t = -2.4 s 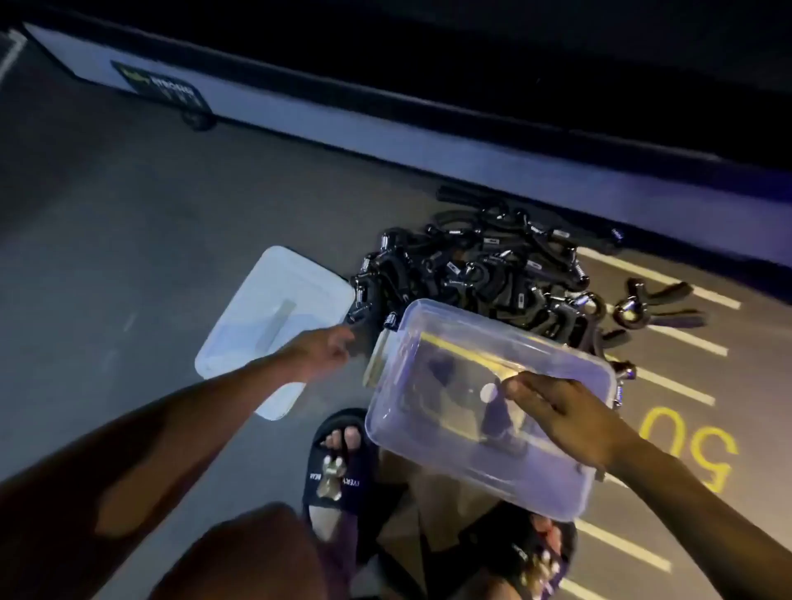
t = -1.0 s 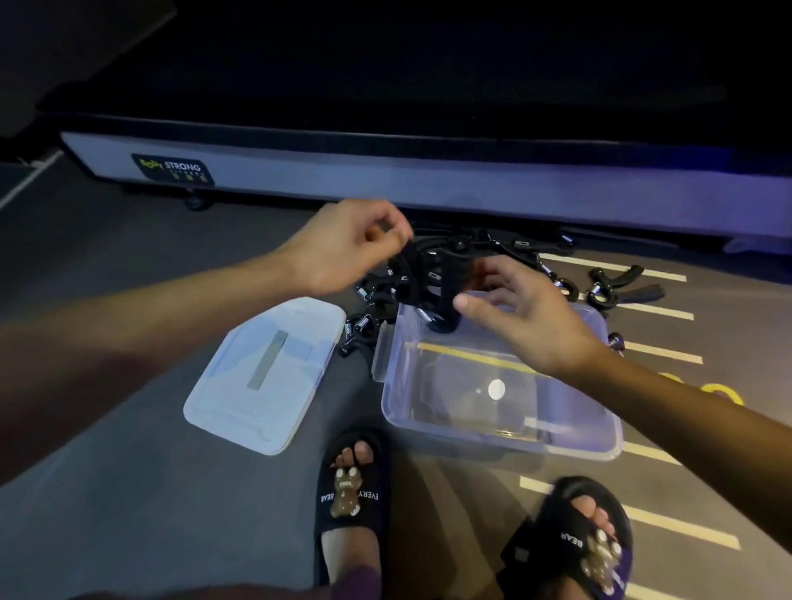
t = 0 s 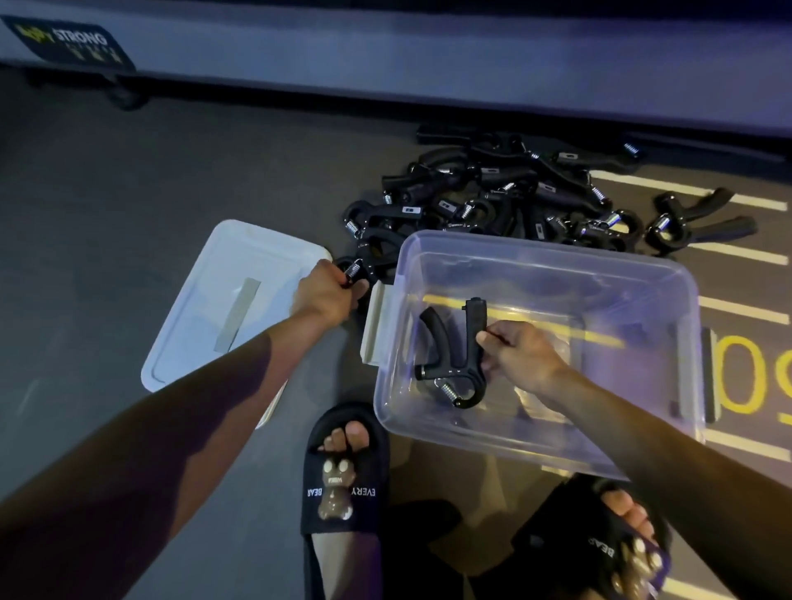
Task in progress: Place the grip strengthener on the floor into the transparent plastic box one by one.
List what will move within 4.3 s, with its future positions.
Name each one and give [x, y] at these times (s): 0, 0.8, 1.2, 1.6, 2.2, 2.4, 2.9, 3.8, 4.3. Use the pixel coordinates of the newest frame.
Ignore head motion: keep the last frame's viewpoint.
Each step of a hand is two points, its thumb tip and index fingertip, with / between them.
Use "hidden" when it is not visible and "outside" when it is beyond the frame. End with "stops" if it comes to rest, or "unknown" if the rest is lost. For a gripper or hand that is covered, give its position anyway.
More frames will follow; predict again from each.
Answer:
black grip strengthener: [455, 361] [442, 373] [442, 373] [442, 373] hidden hidden hidden hidden hidden
black grip strengthener: [366, 265] [334, 227] [393, 235] [472, 281] [455, 359] [453, 359] [449, 360] [445, 389] hidden
black grip strengthener: hidden [352, 292] [352, 292] [352, 292] [353, 285] [353, 284] [356, 281] [448, 293] [457, 356]
left hand: [357, 282]/[346, 290] [280, 241]/[278, 243] [362, 293]/[358, 282] [343, 283]/[346, 279] [339, 301]/[331, 283] [342, 303]/[331, 289] [333, 294]/[329, 283] [380, 291]/[394, 303] [392, 293]/[388, 271]
right hand: [479, 336]/[473, 346] [452, 316]/[445, 318] [463, 255]/[455, 249] [522, 264]/[521, 283] [476, 333]/[476, 336] [472, 335]/[475, 332] [465, 338]/[464, 326] [467, 280]/[463, 270] [473, 331]/[473, 337]

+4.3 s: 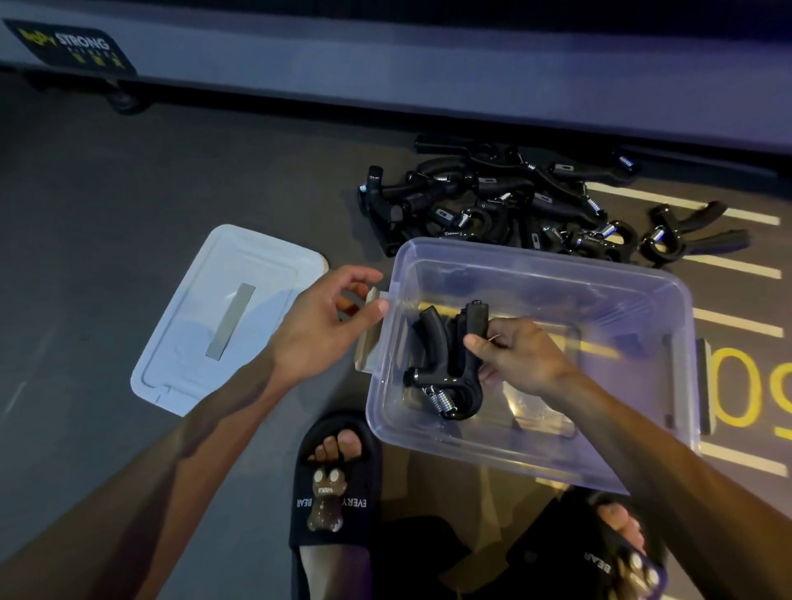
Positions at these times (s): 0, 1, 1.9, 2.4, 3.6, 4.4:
black grip strengthener: [381, 213] [381, 213] [382, 212] [393, 208] [445, 367] [438, 366]
left hand: [386, 300]/[382, 277] [388, 299]/[397, 281] [380, 218]/[387, 202] [370, 147]/[352, 155] [403, 290]/[399, 241] [399, 289]/[396, 245]
right hand: [467, 339]/[468, 345] [450, 350]/[466, 372] [460, 326]/[494, 354] [443, 256]/[447, 218] [459, 353]/[474, 353] [450, 387]/[443, 385]

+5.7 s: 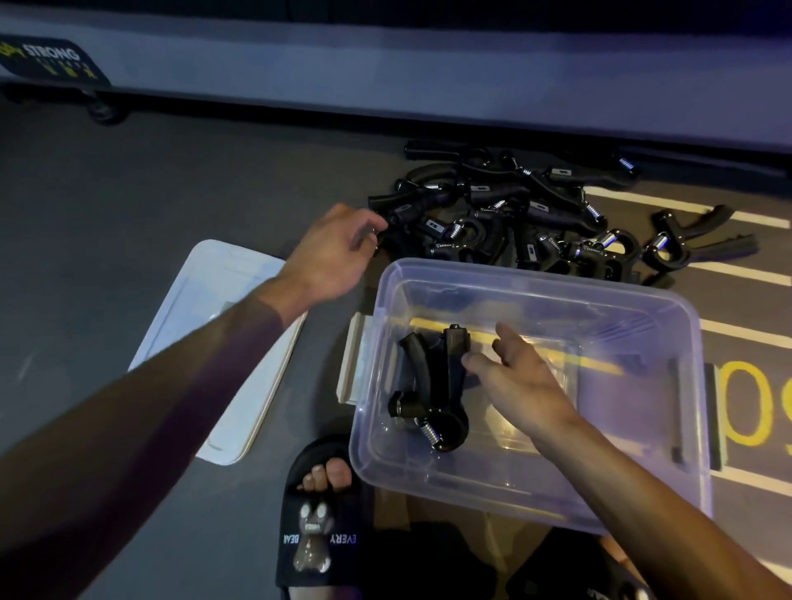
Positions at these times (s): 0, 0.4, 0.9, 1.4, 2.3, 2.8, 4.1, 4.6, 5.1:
black grip strengthener: [405, 207] [410, 202] [409, 186] [455, 353] [431, 393] [429, 393] [440, 383] [407, 454] [407, 454]
black grip strengthener: hidden hidden [387, 246] [387, 246] [387, 246] [387, 246] [390, 239] [327, 190] [431, 389]
left hand: [371, 234]/[385, 227] [416, 231]/[424, 218] [376, 151]/[372, 133] [414, 269]/[421, 230] [386, 293]/[391, 252] [387, 293]/[392, 252] [393, 289]/[403, 269] [333, 205]/[342, 197] [416, 388]/[414, 410]
right hand: [466, 354]/[492, 322] [465, 337]/[479, 299] [490, 275]/[497, 238] [481, 334]/[481, 333] [453, 385]/[464, 376] [445, 393]/[459, 375] [450, 391]/[455, 360] [484, 325]/[478, 315] [466, 375]/[455, 362]

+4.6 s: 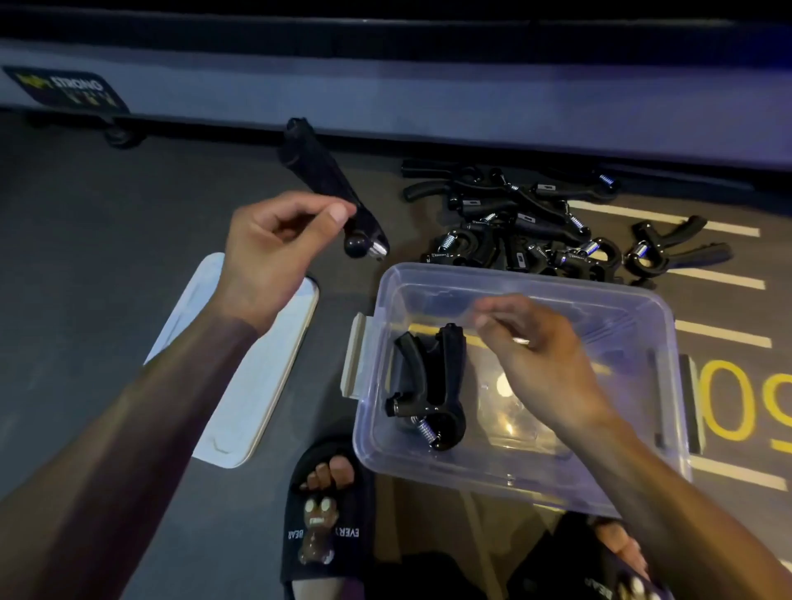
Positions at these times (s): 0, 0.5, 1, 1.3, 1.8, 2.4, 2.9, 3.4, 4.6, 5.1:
black grip strengthener: [337, 198] [431, 367] [453, 381] [442, 392] [429, 389] stops
black grip strengthener: hidden hidden hidden hidden hidden hidden hidden hidden [547, 202] [496, 376]
left hand: [342, 211]/[350, 203] [417, 364]/[415, 380] [419, 345]/[415, 350] [385, 320]/[388, 278] [383, 316]/[386, 278] [384, 314]/[387, 278] [386, 315]/[388, 276] [396, 278]/[407, 247] [396, 278]/[405, 249] [359, 309]/[364, 286]
right hand: [477, 319]/[471, 310] [461, 355]/[451, 348] [467, 365]/[483, 371] [455, 386]/[477, 388] [438, 386]/[464, 382] [442, 398]/[436, 387] [444, 396]/[450, 388] [532, 229]/[525, 231] [596, 191]/[603, 183] [525, 322]/[516, 313]

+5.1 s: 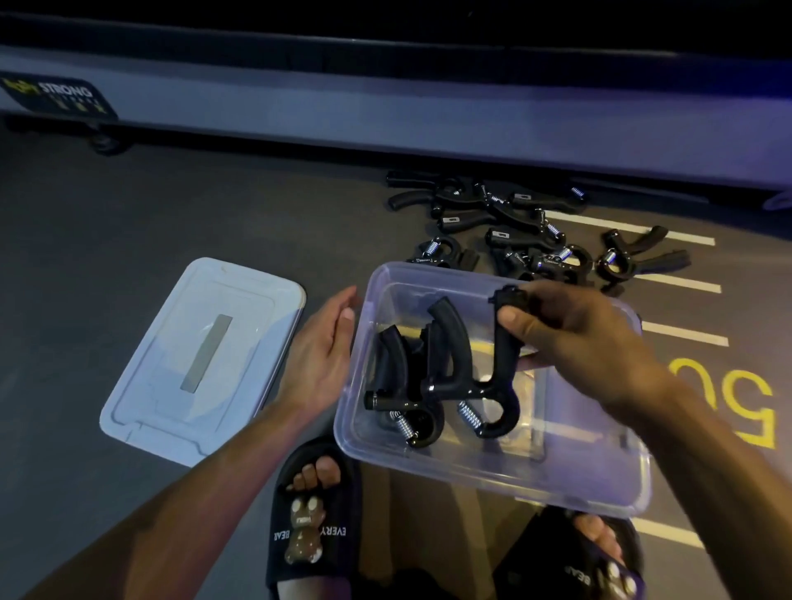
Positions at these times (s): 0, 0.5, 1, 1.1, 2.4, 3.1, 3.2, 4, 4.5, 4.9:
black grip strengthener: [478, 369] [408, 385] stops
left hand: [346, 308]/[352, 287] [348, 308]/[355, 290] [407, 342]/[373, 272] [409, 344]/[370, 272] [381, 359]/[404, 367] [383, 361]/[403, 374] [388, 361]/[407, 373] [390, 364]/[412, 372] [405, 276]/[421, 256] [397, 270]/[410, 254]
right hand: [504, 317]/[496, 309] [426, 347]/[435, 315] [418, 395]/[428, 352] [417, 395]/[429, 364] [416, 410]/[431, 363] [407, 418]/[441, 372] [406, 417]/[442, 362] [413, 419]/[434, 353] [483, 245]/[474, 247] [468, 281]/[443, 278]

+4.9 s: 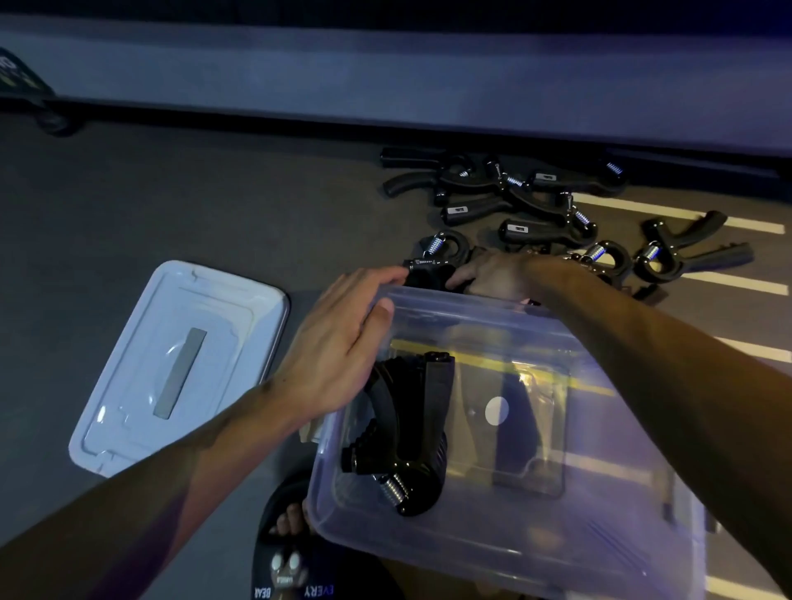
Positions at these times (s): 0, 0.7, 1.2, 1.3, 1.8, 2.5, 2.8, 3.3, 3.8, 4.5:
black grip strengthener: hidden hidden hidden [529, 296] [508, 215] [565, 494] [610, 462] [507, 443] [492, 439] [488, 433]
left hand: [384, 298]/[401, 272] [388, 300]/[403, 276] [390, 301]/[407, 281] [391, 300]/[408, 279] [379, 281]/[384, 253] [479, 575]/[491, 484] [425, 482]/[474, 435] [431, 326]/[449, 284] [432, 313]/[450, 288] [433, 312]/[450, 288]
right hand: [476, 294]/[447, 285] [475, 291]/[470, 289] [485, 313]/[490, 309] [476, 287]/[500, 293] [538, 174]/[513, 209] [613, 423]/[568, 428] [670, 430]/[650, 393] [530, 415]/[522, 393] [513, 429]/[526, 358] [512, 462]/[492, 430]

